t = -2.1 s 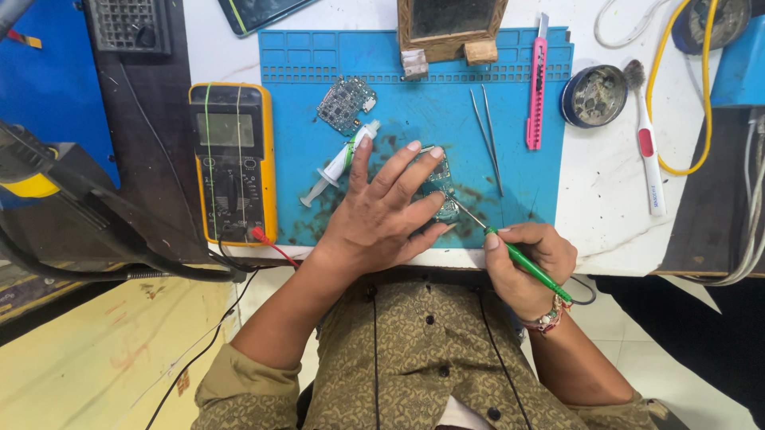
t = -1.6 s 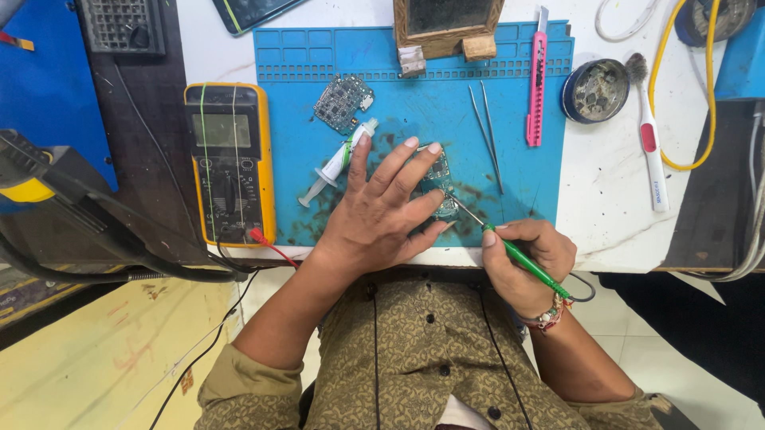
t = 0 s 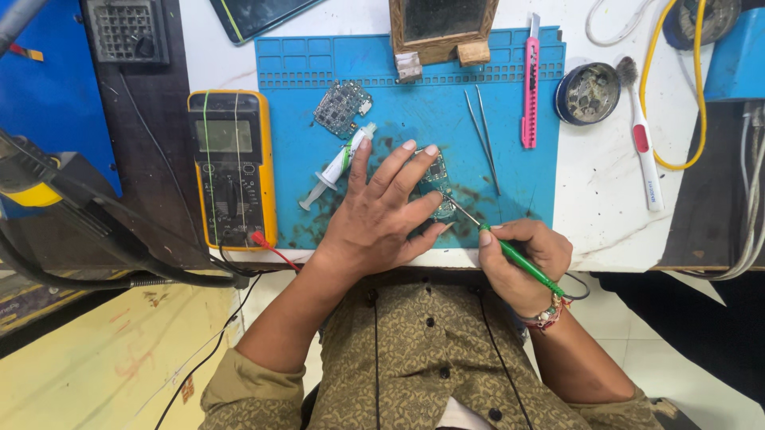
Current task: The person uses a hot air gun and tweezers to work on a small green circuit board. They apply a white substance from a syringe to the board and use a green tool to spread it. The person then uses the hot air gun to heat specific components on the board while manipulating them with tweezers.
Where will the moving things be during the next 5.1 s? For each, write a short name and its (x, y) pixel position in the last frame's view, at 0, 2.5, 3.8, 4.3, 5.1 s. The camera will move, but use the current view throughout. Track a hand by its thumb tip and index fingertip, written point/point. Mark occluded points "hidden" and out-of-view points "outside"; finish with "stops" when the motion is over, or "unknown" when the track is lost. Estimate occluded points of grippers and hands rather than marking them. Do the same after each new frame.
right hand: (487, 230)/(501, 233) outside (532, 330)/(505, 300) (518, 306)/(520, 296) (514, 327)/(546, 291)

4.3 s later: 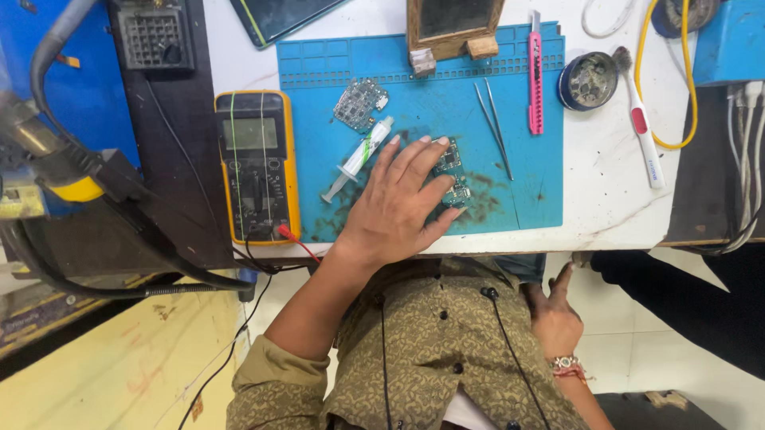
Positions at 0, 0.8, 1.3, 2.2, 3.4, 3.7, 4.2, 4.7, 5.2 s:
metal tweezers: (495, 128) (495, 128) (495, 128) (495, 128) (495, 128) (495, 128) (495, 128) (495, 128) (522, 138)
black smartphone: hidden hidden (655, 280) outside hidden hidden hidden hidden hidden
right hand: (526, 293)/(528, 284) (524, 314)/(552, 277) (705, 281)/(624, 252) outside outside outside outside (719, 162)/(707, 143) (535, 150)/(541, 153)

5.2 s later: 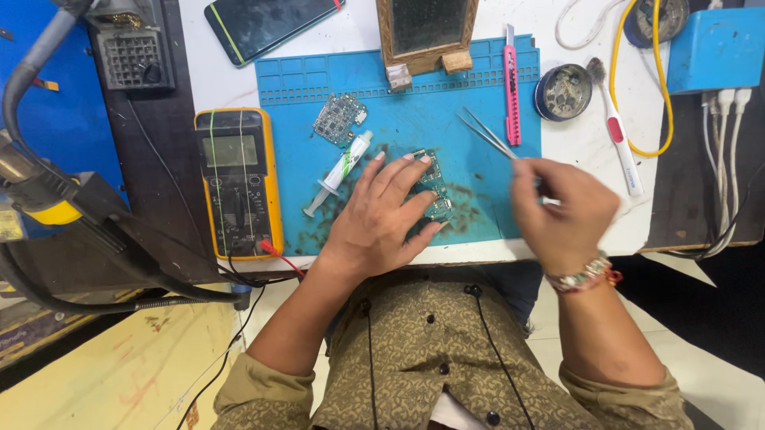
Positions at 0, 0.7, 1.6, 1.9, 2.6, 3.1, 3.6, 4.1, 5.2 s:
metal tweezers: (504, 149) (497, 214) (491, 216) (492, 219) (518, 208) (499, 216) (487, 217) (485, 218) (483, 153)
long green circuit board: (433, 185) (433, 185) (433, 185) (433, 185) (432, 183) (445, 196) (440, 191) stops
left hand: (435, 226)/(431, 197) (436, 222)/(430, 193) (436, 221)/(429, 193) (437, 223)/(431, 192) (437, 209)/(419, 168) (434, 238)/(427, 189) (442, 232)/(428, 189) stops
right hand: (518, 161)/(524, 164) (470, 202)/(470, 190) (461, 203)/(462, 194) (464, 205)/(466, 196) (495, 197)/(496, 182) (473, 202)/(476, 191) (461, 201)/(466, 190) (459, 201)/(461, 193) (714, 169)/outside

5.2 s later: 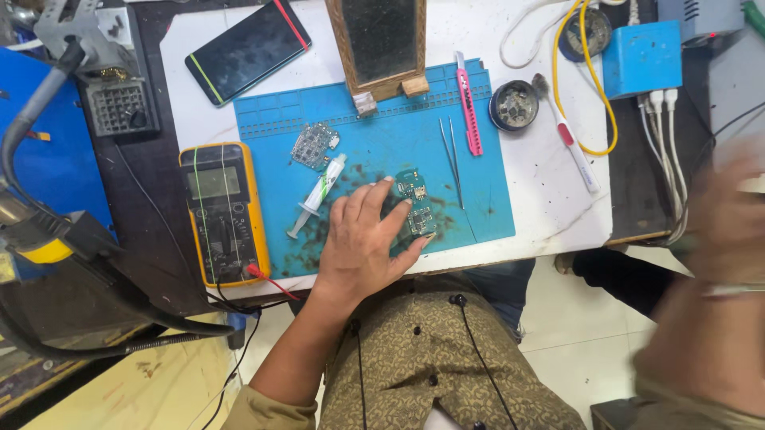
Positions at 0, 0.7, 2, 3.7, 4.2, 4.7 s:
small grey circuit board: (314, 145) (314, 145) (314, 145) (314, 145) (310, 144) (372, 212)
white syringe: (318, 195) (318, 195) (318, 195) (318, 195) (256, 178) (285, 180)
wooden framed stand: (380, 42) (380, 42) (355, 76) (326, 81) (326, 81) hidden
left hand: (423, 243)/(405, 203) (422, 241)/(404, 202) (421, 243)/(403, 204) (374, 215)/(345, 186) (268, 200)/(244, 186) (363, 223)/(335, 178)
right hand: (654, 159)/(700, 129) (651, 97)/(642, 73) (388, 39)/(423, 50) (409, 92)/(426, 67) (318, 182)/(323, 115) (404, 242)/(392, 182)

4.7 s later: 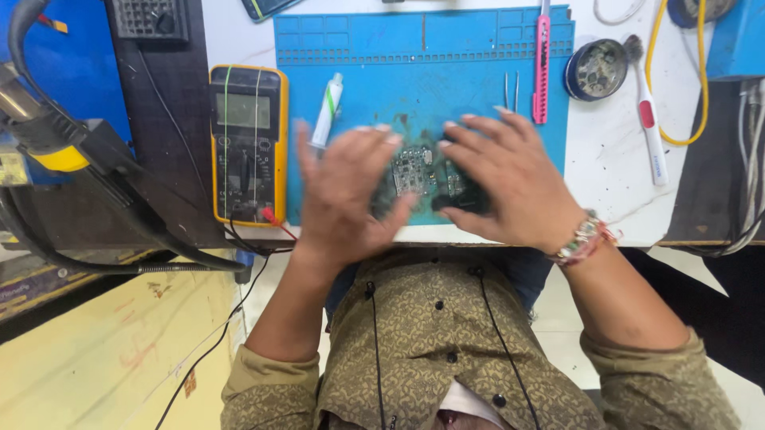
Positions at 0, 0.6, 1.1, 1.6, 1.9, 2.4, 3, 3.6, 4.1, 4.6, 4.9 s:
metal tweezers: (510, 93) (510, 93) (511, 127) (604, 148) (582, 168) (511, 178) (503, 169) (501, 175) (611, 292) (399, 400) (338, 317)
long green circuit board: (454, 182) (473, 146) (473, 146) (473, 146) (473, 146) (473, 146) (469, 142) (467, 144) stops
small grey circuit board: (412, 171) (439, 159) (438, 156) (439, 154) (438, 156) (438, 156) (437, 154) (427, 154) stops
black and yellow hot air gun: (61, 156) (61, 156) (61, 156) (61, 156) (61, 156) (61, 156) (61, 156) (61, 156) (61, 156) (80, 205) (52, 137)
left hand: (402, 181)/(381, 126) (445, 190)/(430, 120) (437, 187)/(424, 123) (435, 186)/(425, 124) (437, 186)/(425, 124) (433, 187)/(429, 125) (435, 185)/(428, 124) (437, 191)/(427, 133) (140, 237)/(108, 238) (123, 224)/(112, 218) (121, 211)/(88, 202)
right hand: (442, 209)/(442, 140) (498, 154)/(520, 131) (508, 148)/(517, 154) (598, 145)/(601, 152) (555, 151)/(562, 146) (471, 190)/(501, 152) (472, 182)/(495, 150) (471, 185)/(496, 151) (592, 325)/(581, 319) outside/(391, 417) (353, 359)/(326, 352)

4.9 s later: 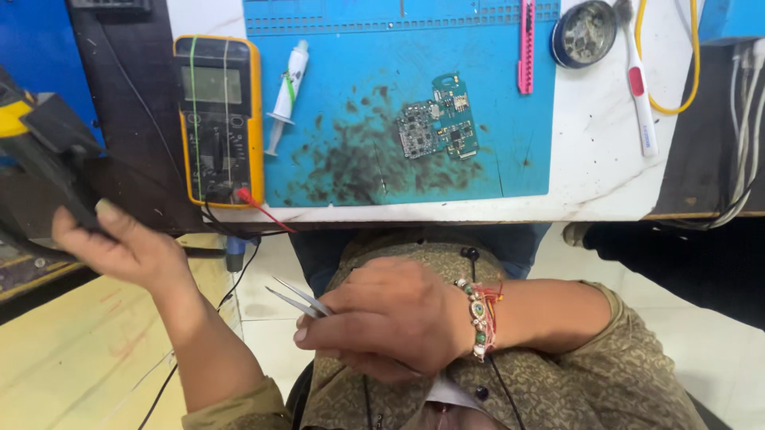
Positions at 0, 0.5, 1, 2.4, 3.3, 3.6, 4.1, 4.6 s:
metal tweezers: (311, 305) hidden hidden (498, 176) (471, 158) stops
black and yellow hot air gun: (14, 121) (293, 152) (401, 153) (334, 123) stops
left hand: (95, 201)/(61, 191) (268, 240)/(225, 220) (359, 275)/(333, 205) (305, 52)/(307, 77) (309, 52)/(316, 75) (305, 52)/(313, 80) (305, 55)/(317, 80) (309, 55)/(320, 76)
right hand: (336, 348)/(307, 342) (328, 269)/(291, 269) (348, 205)/(334, 188) (477, 175)/(484, 151) (438, 159)/(438, 148) stops

